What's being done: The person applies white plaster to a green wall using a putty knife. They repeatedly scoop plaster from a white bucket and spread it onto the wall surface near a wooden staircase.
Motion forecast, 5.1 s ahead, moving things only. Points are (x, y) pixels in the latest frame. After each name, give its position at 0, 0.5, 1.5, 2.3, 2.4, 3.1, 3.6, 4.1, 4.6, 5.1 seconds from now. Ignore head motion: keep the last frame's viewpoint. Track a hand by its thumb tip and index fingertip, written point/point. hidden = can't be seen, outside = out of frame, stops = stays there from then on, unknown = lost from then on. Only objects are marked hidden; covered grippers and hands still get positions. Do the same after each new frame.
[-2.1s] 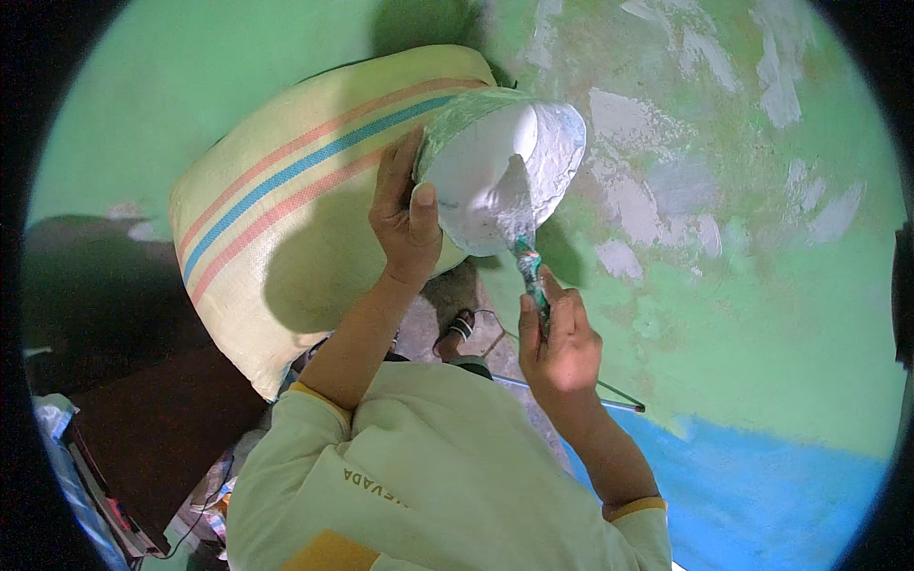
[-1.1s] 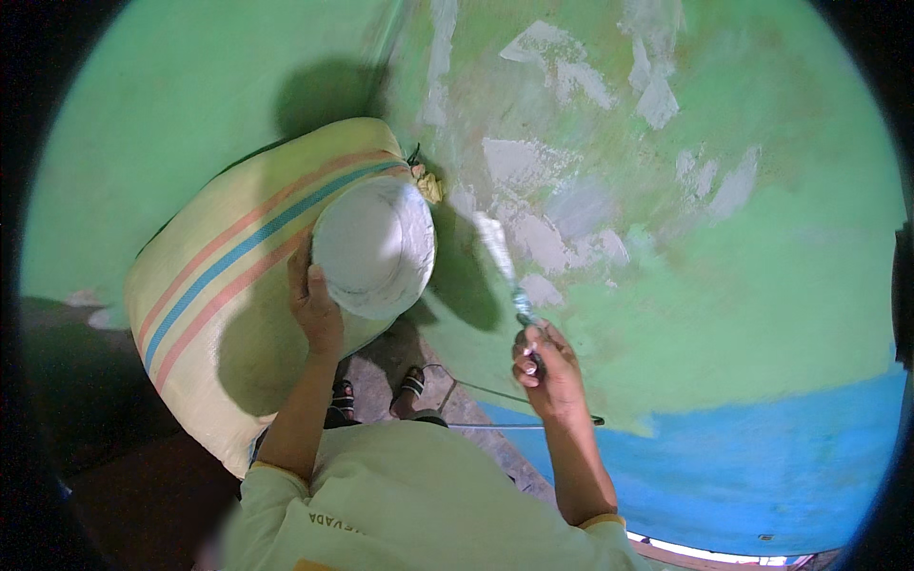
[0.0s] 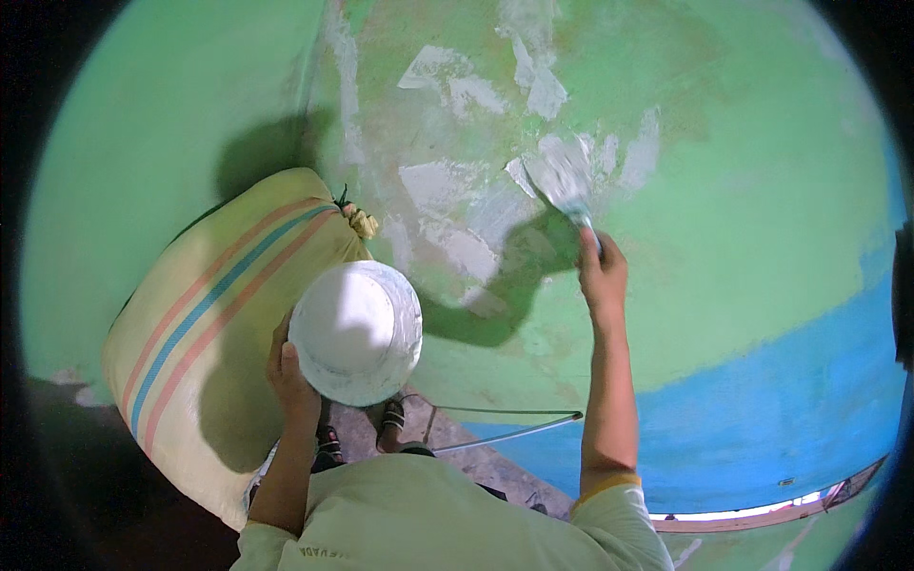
white plaster bucket: (356, 333) (356, 333) (337, 346) (331, 377) (341, 372) (313, 389) (325, 380) (334, 377) (347, 384) (382, 399)
putty knife with green handle: (576, 210) (559, 228) (630, 226) (507, 306) (473, 290) (452, 277) (485, 280) (523, 299) (536, 333) (565, 399)
left hand: (291, 337)/(297, 311) (277, 340)/(294, 311) (256, 352)/(282, 330) (254, 384)/(274, 362) (264, 379)/(284, 357) (242, 403)/(261, 383) (252, 387)/(274, 372) (251, 378)/(282, 361) (276, 372)/(301, 361) (348, 370)/(369, 362)
right hand: (587, 231)/(581, 241) (570, 253)/(571, 263) (631, 253)/(619, 271) (520, 330)/(526, 331) (480, 311)/(487, 313) (459, 293)/(470, 291) (496, 304)/(503, 302) (541, 322)/(547, 321) (549, 360)/(556, 356) (566, 418)/(566, 421)

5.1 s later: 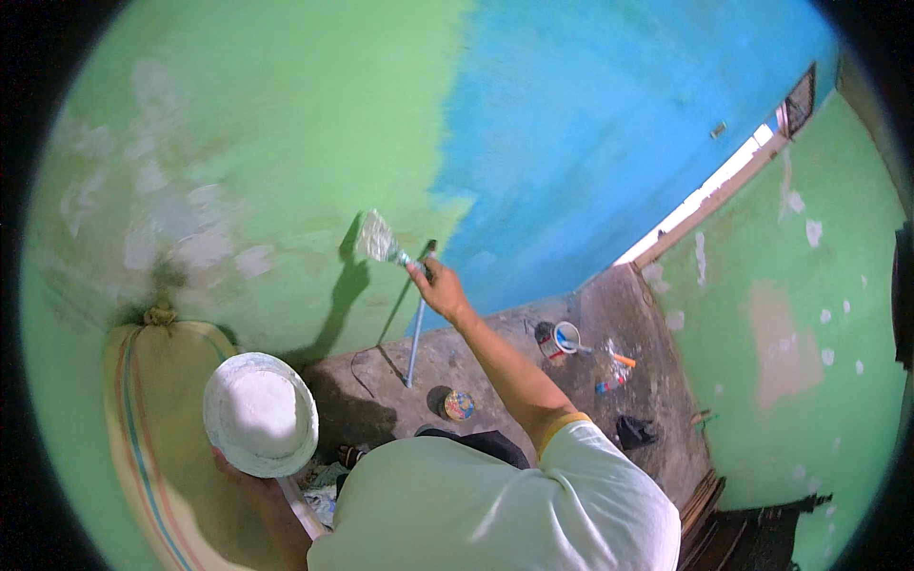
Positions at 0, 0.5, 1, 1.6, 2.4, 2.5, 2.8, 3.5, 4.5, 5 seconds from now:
white plaster bucket: (261, 414) (417, 363) (530, 352) (596, 383) (681, 378) (694, 376) (707, 371) (710, 339) (705, 400) (674, 399)
putty knife with green handle: (396, 254) (542, 403) (524, 519) (523, 553) (602, 519) (620, 516) (655, 504) (694, 440) (690, 392) (674, 357)
left hand: (217, 426)/(231, 401) (363, 355)/(375, 344) (509, 314)/(505, 320) (589, 348)/(586, 355) (679, 351)/(673, 357) (690, 350)/(685, 356) (704, 348)/(697, 352) (711, 321)/(705, 326) (714, 399)/(709, 402) (684, 404)/(678, 407)
right hand: (410, 267)/(421, 267) (549, 410)/(547, 419) (527, 524)/(522, 535) (522, 550)/(514, 559) (606, 523)/(595, 530) (623, 517)/(612, 524) (660, 503)/(650, 513) (697, 444)/(690, 445) (693, 386)/(690, 381) (677, 350)/(678, 348)

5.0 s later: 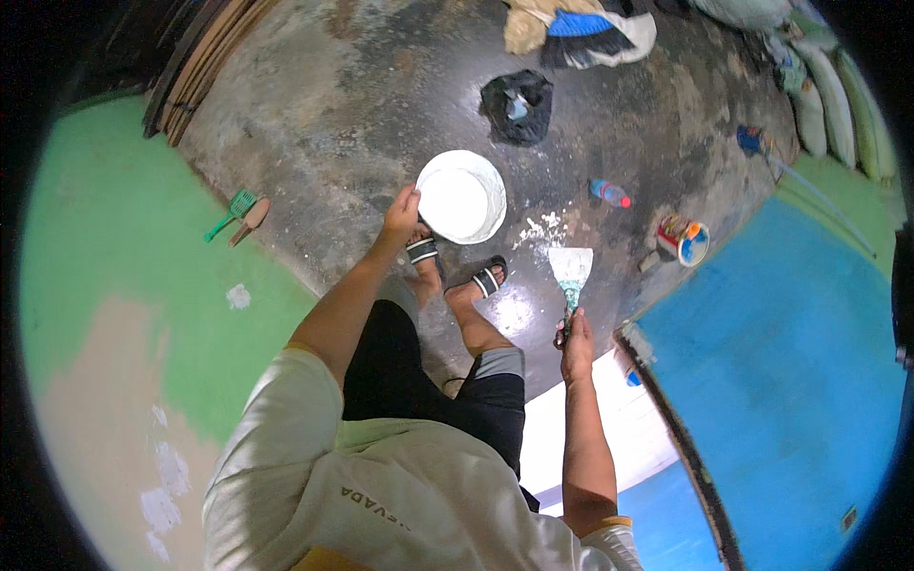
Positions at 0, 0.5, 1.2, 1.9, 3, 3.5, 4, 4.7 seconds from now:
white plaster bucket: (460, 197) (518, 205) (570, 186) (608, 216) (891, 245) hidden (882, 189) (879, 178)
putty knife with green handle: (571, 290) (561, 256) (558, 234) (627, 267) (875, 302) (873, 226) (886, 195) hidden
left hand: (416, 192)/(416, 185) (504, 192)/(501, 184) (554, 159)/(560, 144) (592, 194)/(600, 175) unknown
right hand: (580, 310)/(567, 319) (565, 276)/(571, 269) (554, 254)/(559, 250) (624, 290)/(626, 284) (867, 341)/(870, 326) (875, 257)/(868, 253) unknown

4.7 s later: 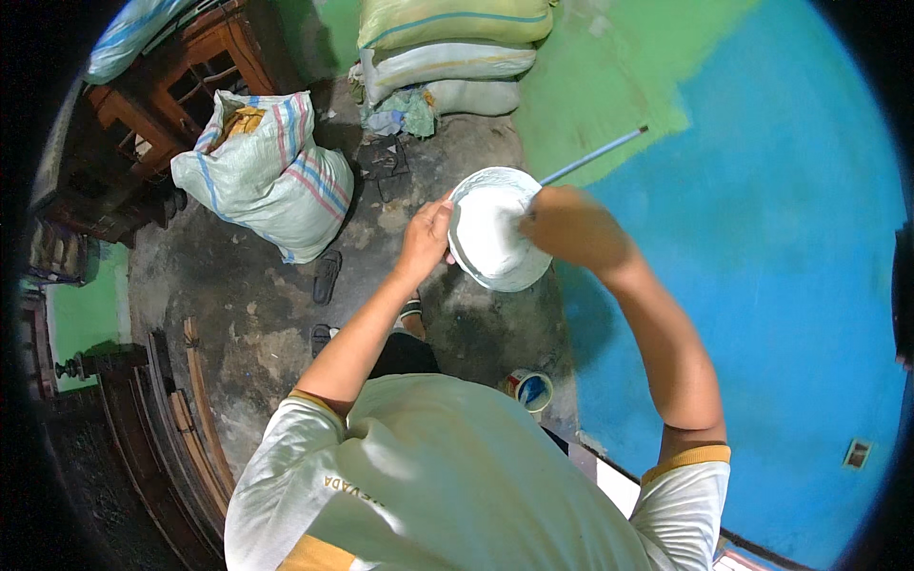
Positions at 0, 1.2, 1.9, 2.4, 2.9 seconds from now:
white plaster bucket: (500, 228) (476, 56) (481, 1) outside outside
putty knife with green handle: (516, 228) (480, 59) (588, 23) outside outside
left hand: (451, 204)/(455, 197) (455, 51)/(451, 43) outside/(453, 3) outside outside
right hand: (524, 224)/(540, 222) (494, 60)/(499, 72) (600, 34)/(596, 34) outside outside

